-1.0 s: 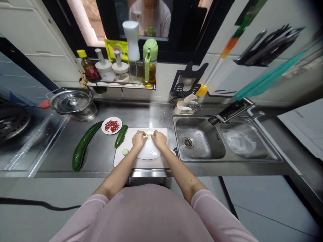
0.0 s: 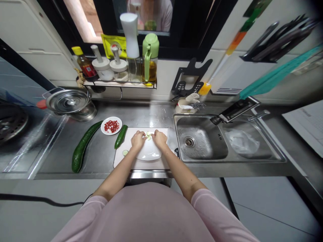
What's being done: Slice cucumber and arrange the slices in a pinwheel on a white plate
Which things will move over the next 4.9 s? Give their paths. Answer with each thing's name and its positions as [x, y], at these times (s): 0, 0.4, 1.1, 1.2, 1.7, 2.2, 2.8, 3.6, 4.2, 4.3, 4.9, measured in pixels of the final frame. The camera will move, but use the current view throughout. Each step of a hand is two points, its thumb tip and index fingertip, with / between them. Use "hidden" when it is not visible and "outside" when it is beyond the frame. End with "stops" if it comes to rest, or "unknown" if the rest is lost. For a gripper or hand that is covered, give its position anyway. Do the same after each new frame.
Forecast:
twisted cucumber slice: hidden hidden hidden hidden hidden hidden [125, 153] [135, 149] [147, 146] stops
left hand: [146, 136]/[145, 136] [147, 137]/[146, 136] [148, 135]/[147, 135] [148, 135]/[146, 136] [147, 135]/[146, 136] [131, 137]/[130, 136] [124, 153]/[123, 150] [133, 149]/[131, 145] [143, 144]/[142, 141] [143, 143]/[144, 142] [147, 147]/[145, 139]
right hand: [153, 134]/[155, 134] [152, 134]/[154, 135] [151, 136]/[154, 137] [151, 137]/[154, 137] [152, 136]/[154, 136] [164, 137]/[163, 138] [164, 145]/[164, 146] [153, 148]/[153, 147] [150, 143]/[150, 144] [150, 143]/[150, 144] [150, 146]/[150, 147]

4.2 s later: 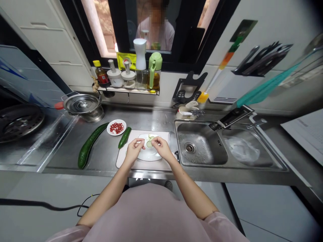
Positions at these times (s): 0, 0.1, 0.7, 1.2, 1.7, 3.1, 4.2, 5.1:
twisted cucumber slice: [149, 144] [149, 143] [150, 142] [149, 141] [151, 143] [160, 146] [160, 146] [157, 143]
left hand: [146, 141]/[145, 140] [146, 140]/[147, 141] [149, 144]/[148, 138] [150, 144]/[147, 137] [153, 145]/[150, 139] [157, 145]/[158, 145] [158, 145]/[159, 144] [155, 142]/[157, 141]
right hand: [152, 141]/[152, 143] [152, 141]/[152, 142] [152, 144]/[152, 145] [152, 144]/[152, 146] [154, 146]/[154, 148] [161, 151]/[159, 149] [161, 151]/[160, 148] [162, 147]/[161, 144]

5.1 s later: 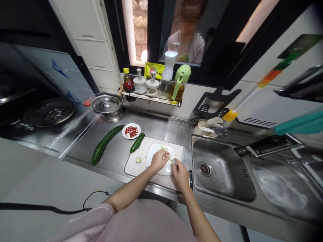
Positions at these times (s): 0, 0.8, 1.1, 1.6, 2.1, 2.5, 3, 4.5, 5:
twisted cucumber slice: hidden [138, 160] [138, 160] [151, 152] [159, 155] [159, 155] [160, 157] [162, 155] [171, 157]
left hand: [168, 156]/[169, 155] [136, 159]/[135, 158] [136, 159]/[137, 159] [150, 152]/[147, 151] [158, 153]/[156, 152] [158, 152]/[158, 151] [159, 155]/[158, 150] [163, 157]/[161, 149] [170, 156]/[167, 152]
right hand: [174, 163]/[174, 159] [169, 165]/[168, 161] [169, 167]/[168, 163] [163, 157]/[161, 156] [162, 154]/[160, 154] [163, 156]/[161, 155] [162, 158]/[159, 156] [163, 158]/[164, 161] [170, 156]/[173, 158]

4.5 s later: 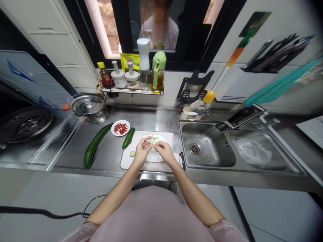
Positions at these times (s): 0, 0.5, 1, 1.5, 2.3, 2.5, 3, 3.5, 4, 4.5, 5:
twisted cucumber slice: [152, 143] [162, 144] [163, 146] stops
left hand: [153, 144]/[151, 138] [161, 143]/[157, 139] [160, 147]/[159, 144] [160, 148]/[159, 146] stops
right hand: [154, 145]/[155, 148] [161, 143]/[164, 144] [163, 147]/[165, 146] [164, 148]/[165, 146] [165, 145]/[167, 143] [167, 146]/[169, 144] [167, 147]/[168, 147] stops

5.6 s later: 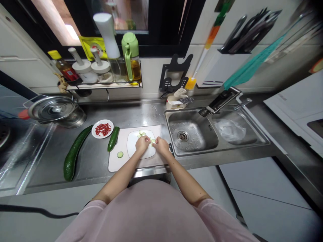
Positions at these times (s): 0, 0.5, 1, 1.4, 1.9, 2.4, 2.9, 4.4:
thin cucumber slice: [120, 155] [120, 155] [120, 155] [120, 155] [120, 155] [120, 155] [120, 154] [126, 151]
small stack of cucumber slices: [120, 155] [120, 155] [120, 155] [120, 155] [120, 155] [120, 155] [120, 154] [126, 152]
left hand: [150, 142]/[149, 141] [150, 141]/[149, 141] [144, 137]/[144, 137] [132, 147]/[131, 148] [125, 153]/[125, 154] [115, 154]/[115, 153] [120, 155]/[118, 153] [124, 147]/[125, 146]
right hand: [153, 144]/[156, 143] [157, 142]/[158, 143] [160, 141]/[160, 143] [160, 141]/[161, 143] [158, 144]/[159, 147] [155, 147]/[158, 150] [153, 149]/[156, 152] [127, 147]/[128, 150]

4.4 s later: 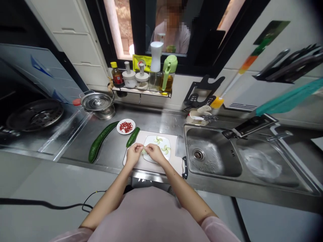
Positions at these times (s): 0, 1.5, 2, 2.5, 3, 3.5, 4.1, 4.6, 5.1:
thin cucumber slice: [144, 151] [136, 151] [137, 147] [148, 147] [154, 154] [153, 155] [153, 158] stops
small stack of cucumber slices: [143, 151] [135, 152] stops
left hand: [142, 147]/[142, 147] [133, 152]/[133, 153] [134, 152]/[132, 151] [148, 144]/[147, 147] [152, 152]/[151, 153] [151, 153]/[151, 154] [153, 155]/[154, 154] stops
right hand: [145, 147]/[145, 151] [139, 147]/[137, 146] [140, 146]/[139, 146] [151, 147]/[150, 147] [156, 154]/[155, 155] [156, 156]/[156, 156] [156, 159]/[155, 159] stops

